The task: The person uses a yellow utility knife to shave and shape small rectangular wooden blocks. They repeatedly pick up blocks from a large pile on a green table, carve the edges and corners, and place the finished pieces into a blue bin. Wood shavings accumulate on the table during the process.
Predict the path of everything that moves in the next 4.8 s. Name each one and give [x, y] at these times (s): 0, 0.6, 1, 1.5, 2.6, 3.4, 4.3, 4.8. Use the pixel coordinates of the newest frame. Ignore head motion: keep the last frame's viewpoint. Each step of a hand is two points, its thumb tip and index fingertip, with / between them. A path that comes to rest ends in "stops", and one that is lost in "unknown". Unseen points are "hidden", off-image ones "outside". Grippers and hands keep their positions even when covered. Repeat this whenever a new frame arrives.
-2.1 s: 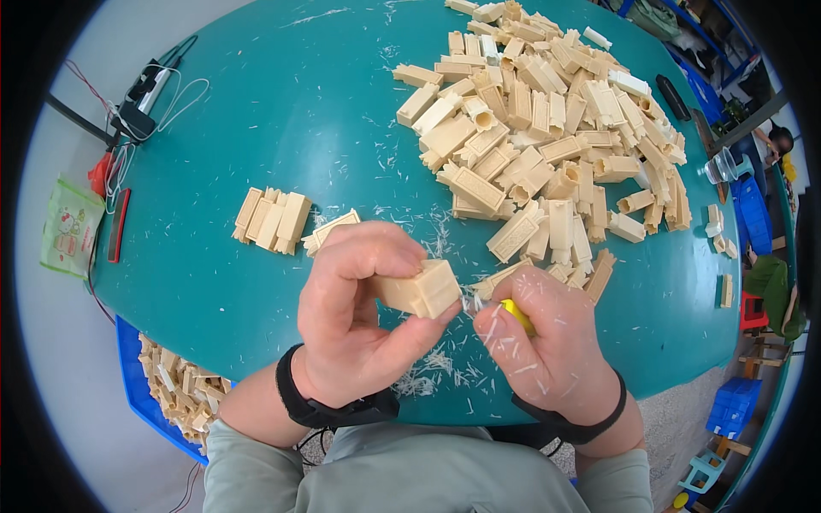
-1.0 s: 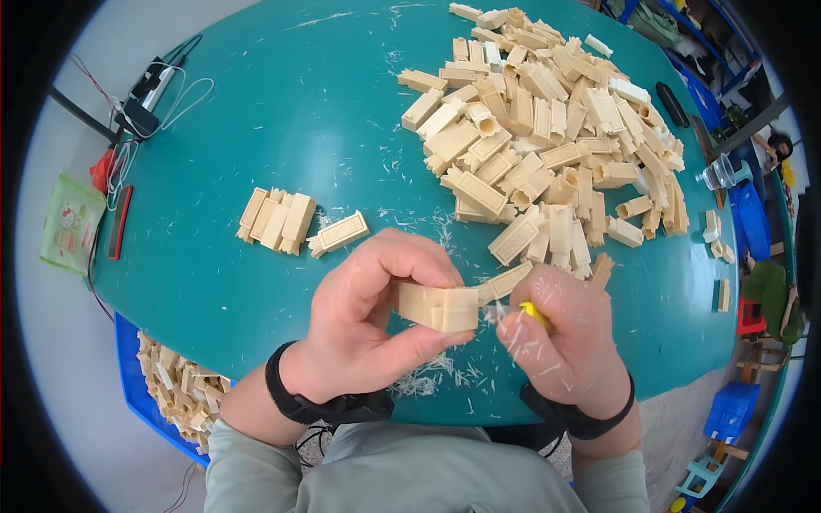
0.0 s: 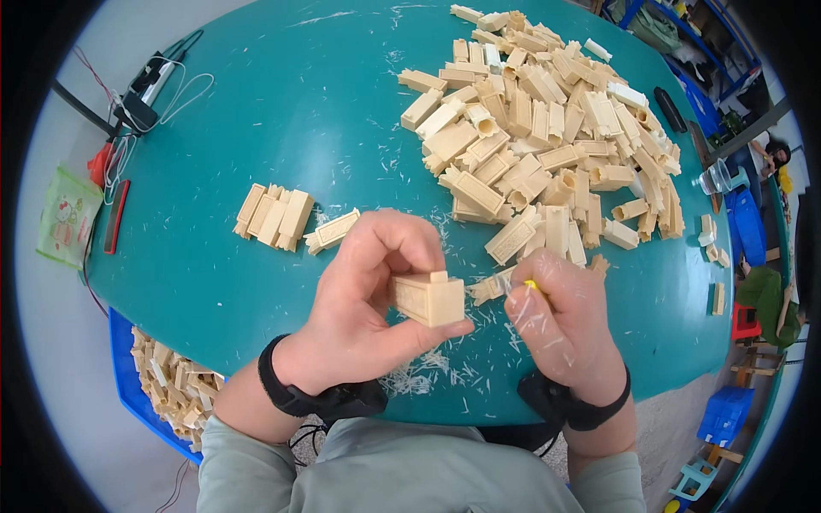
yellow utility knife: [531, 286] [521, 313] [541, 275] [530, 292] [525, 308] [543, 295] [505, 310] [518, 292]
beige rectangular block: [427, 298] [443, 297] [457, 344] [440, 288] [449, 247] [451, 258] [470, 241] [454, 263]
left hand: [462, 336]/[442, 266] [454, 332]/[442, 266] [453, 382]/[461, 324] [453, 313]/[449, 267] [420, 250]/[408, 198] [444, 295]/[431, 246] [442, 296]/[437, 290] [431, 283]/[425, 265]
right hand: [497, 301]/[517, 303] [476, 336]/[519, 318] [497, 287]/[530, 281] [493, 299]/[514, 306] [481, 321]/[492, 296] [499, 312]/[516, 307] [459, 323]/[496, 317] [491, 298]/[507, 302]

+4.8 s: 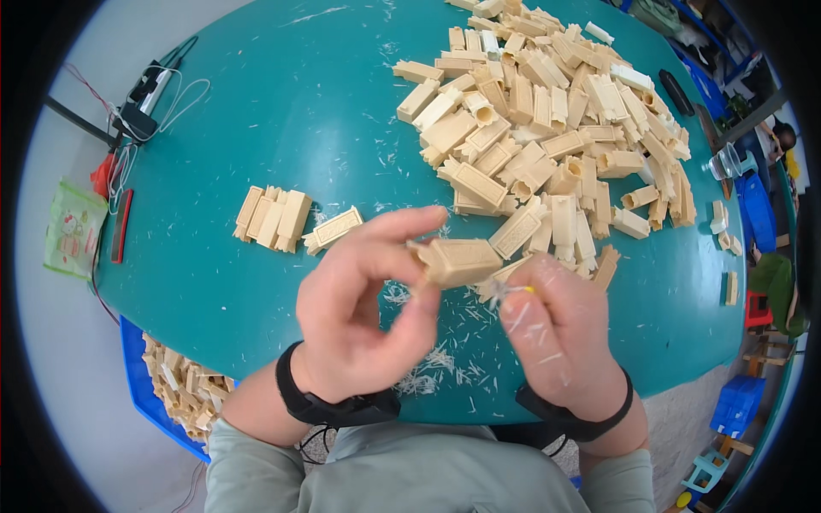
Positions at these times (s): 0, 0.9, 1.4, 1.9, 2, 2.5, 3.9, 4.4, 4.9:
yellow utility knife: [525, 290] [601, 204] [534, 250] [541, 272] [541, 274] [536, 284] [538, 280] [554, 293] [546, 283]
beige rectangular block: [455, 262] [361, 226] stops
beige rectangular block: [475, 183] [502, 191] [492, 204] [483, 212] [480, 209] [477, 220] [490, 246] [483, 264] [493, 265]
left hand: [433, 281]/[426, 264] [471, 205]/[499, 163] [490, 255]/[488, 189] [484, 270]/[485, 208] [481, 263]/[473, 207] [485, 285]/[458, 219] [490, 316]/[478, 260] [481, 324]/[472, 255] [485, 322]/[475, 261]
right hand: [495, 297]/[514, 300] [590, 213]/[568, 232] [536, 257]/[542, 272] [502, 285]/[525, 283] [504, 287]/[526, 286] [496, 295]/[522, 294] [505, 277]/[535, 282] [512, 308]/[547, 305] [505, 300]/[542, 289]

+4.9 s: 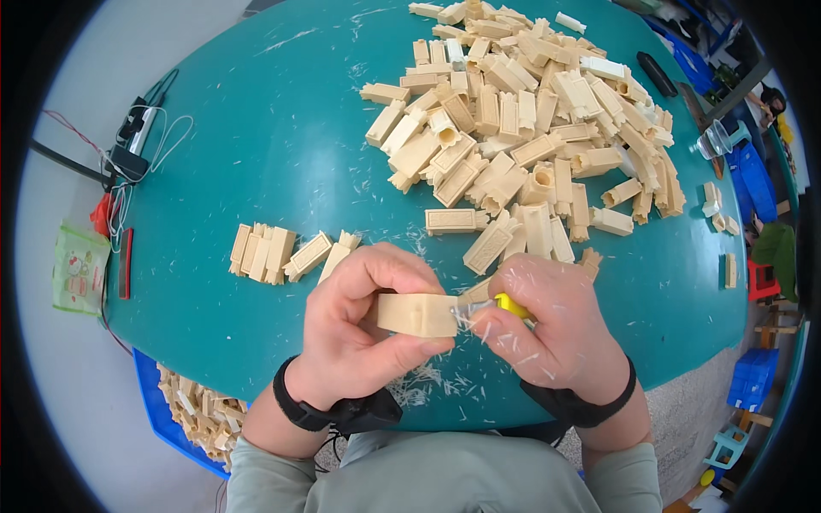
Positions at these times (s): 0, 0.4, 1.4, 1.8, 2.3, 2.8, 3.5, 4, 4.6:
yellow utility knife: [508, 304] [505, 266] [512, 311] [511, 258] [514, 293] [525, 272] [537, 292] [540, 301] [502, 314]
beige rectangular block: [417, 314] [434, 302] [412, 312] [423, 341] [420, 298] [434, 325] [420, 273] [444, 315] [454, 264]
left hand: [445, 348]/[428, 294] [462, 350]/[452, 277] [436, 337]/[432, 281] [447, 373]/[452, 303] [432, 303]/[424, 273] [441, 312]/[433, 301] [412, 267]/[399, 222] [446, 335]/[443, 259] [431, 310]/[425, 292]
right hand: [465, 325]/[507, 308] [496, 279]/[508, 285] [465, 338]/[509, 315] [504, 274]/[523, 276] [476, 304]/[508, 311] [487, 272]/[518, 285] [480, 300]/[495, 279] [476, 318]/[495, 291] [458, 333]/[494, 319]

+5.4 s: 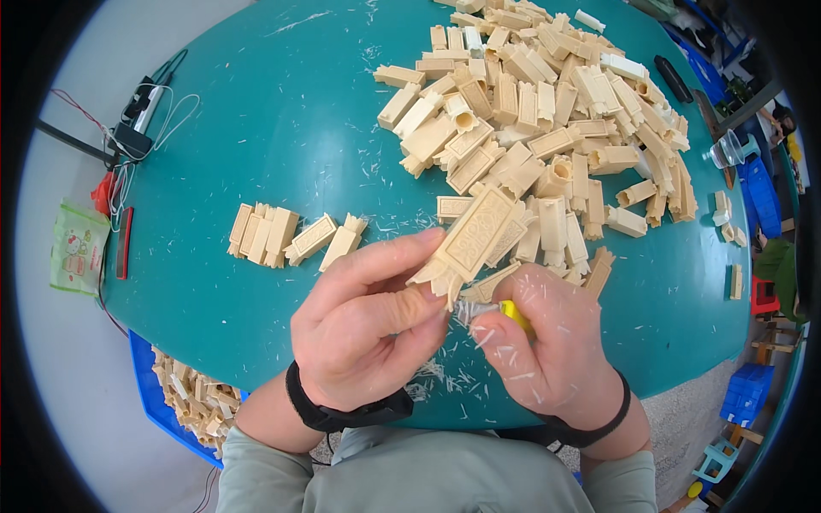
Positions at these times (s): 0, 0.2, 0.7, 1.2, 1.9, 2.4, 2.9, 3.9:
yellow utility knife: [511, 312] [515, 302] [573, 225] [572, 227] [532, 301] [565, 289] [571, 292] [509, 320]
beige rectangular block: [470, 241] [472, 243] [391, 250] [344, 252] stops
beige rectangular block: [453, 209] [453, 209] [453, 209] [456, 230] [449, 289] [467, 274] [497, 277] [472, 248]
left hand: [439, 303]/[434, 293] [440, 300]/[434, 293] [385, 251]/[383, 231] [435, 240]/[455, 198] [454, 314]/[443, 254] [442, 304]/[435, 267] [457, 308]/[447, 278] [443, 317]/[432, 304]
right hand: [461, 326]/[504, 312] [466, 317]/[510, 305] [562, 246]/[548, 259] [568, 247]/[550, 250] [476, 322]/[501, 289] [495, 298]/[531, 245] [511, 291]/[549, 229] [454, 331]/[499, 317]

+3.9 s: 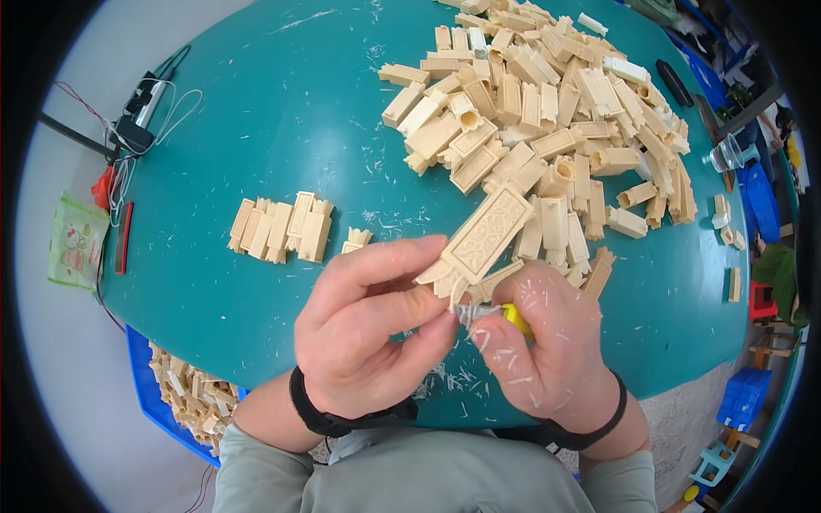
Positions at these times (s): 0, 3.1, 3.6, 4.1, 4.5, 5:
yellow utility knife: [513, 315] [534, 305] [542, 288] [532, 308] [549, 255] [531, 279]
beige rectangular block: [481, 239] [425, 308] [448, 339] [422, 319] [464, 382] [414, 303]
left hand: [447, 313]/[437, 298] [454, 333]/[443, 273] [463, 359]/[459, 305] [459, 342]/[450, 283] [471, 386]/[477, 331] [460, 337]/[443, 252]
right hand: [458, 326]/[502, 312] [488, 323]/[521, 306] [490, 303]/[526, 293] [482, 331]/[521, 310] [504, 262]/[532, 263] [501, 298]/[517, 294]

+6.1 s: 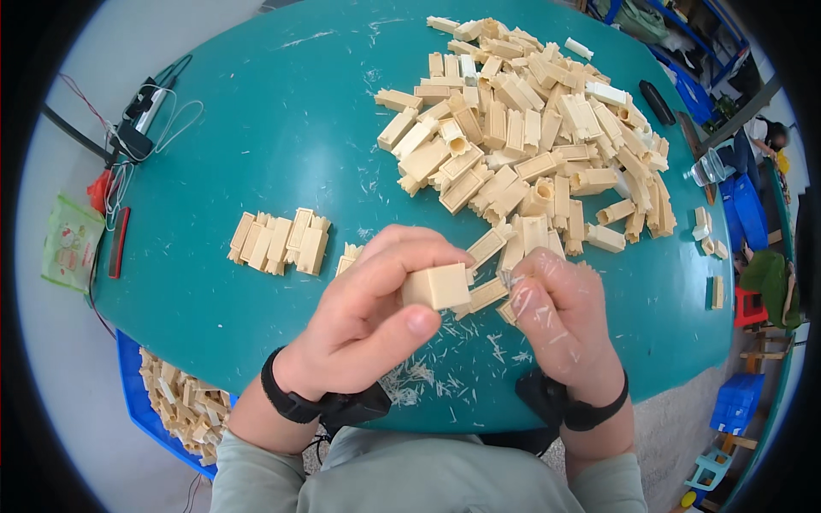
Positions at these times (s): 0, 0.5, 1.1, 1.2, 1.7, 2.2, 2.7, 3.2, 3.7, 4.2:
yellow utility knife: [509, 278] [508, 300] [535, 284] [539, 281] [562, 267] [533, 312] [506, 308] [505, 313] [508, 311] [525, 284]
beige rectangular block: [436, 287] [431, 292] [411, 266] hidden hidden hidden hidden hidden hidden hidden
beige rectangular block: [484, 296] [484, 296] [484, 296] [484, 296] [471, 264] [457, 298] [416, 287] [418, 296] [426, 303] [444, 307]
left hand: [442, 326]/[451, 254] [433, 299]/[428, 277] [405, 276]/[415, 257] [411, 275]/[417, 254] [452, 297]/[455, 237] [459, 331]/[453, 262] [443, 312]/[414, 261] [441, 315]/[412, 271] [443, 323]/[423, 280] [457, 353]/[450, 283]
right hand: [499, 293]/[511, 301] [469, 306]/[495, 310] [560, 228]/[545, 255] [568, 225]/[551, 259] [518, 269]/[521, 249] [481, 327]/[474, 275] [466, 322]/[491, 310] [460, 325]/[494, 320] [463, 323]/[504, 319] [496, 298]/[515, 301]

